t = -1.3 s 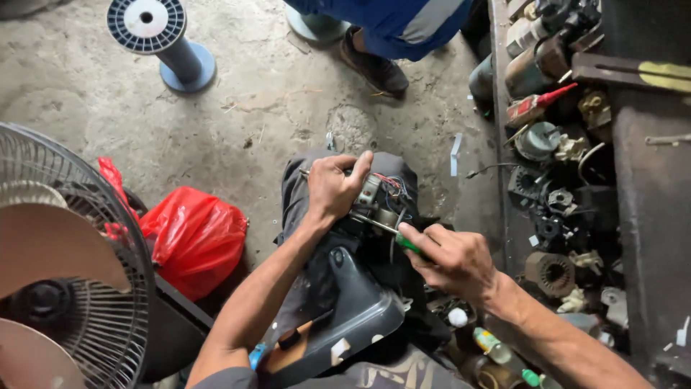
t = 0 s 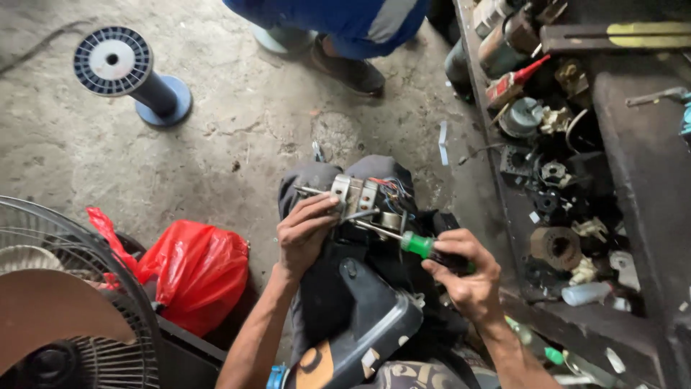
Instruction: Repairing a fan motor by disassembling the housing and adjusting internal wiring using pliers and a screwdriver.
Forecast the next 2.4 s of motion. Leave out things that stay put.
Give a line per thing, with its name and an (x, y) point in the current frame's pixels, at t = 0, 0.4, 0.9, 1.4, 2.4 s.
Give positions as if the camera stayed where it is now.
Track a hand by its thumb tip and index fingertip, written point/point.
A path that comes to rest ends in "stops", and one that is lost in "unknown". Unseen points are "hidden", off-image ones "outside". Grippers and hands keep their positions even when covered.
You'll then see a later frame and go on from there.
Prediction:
right hand: (429, 265)/(438, 246) (449, 250)/(448, 233) (462, 268)/(449, 232) (461, 259)/(449, 231) (456, 249)/(451, 229)

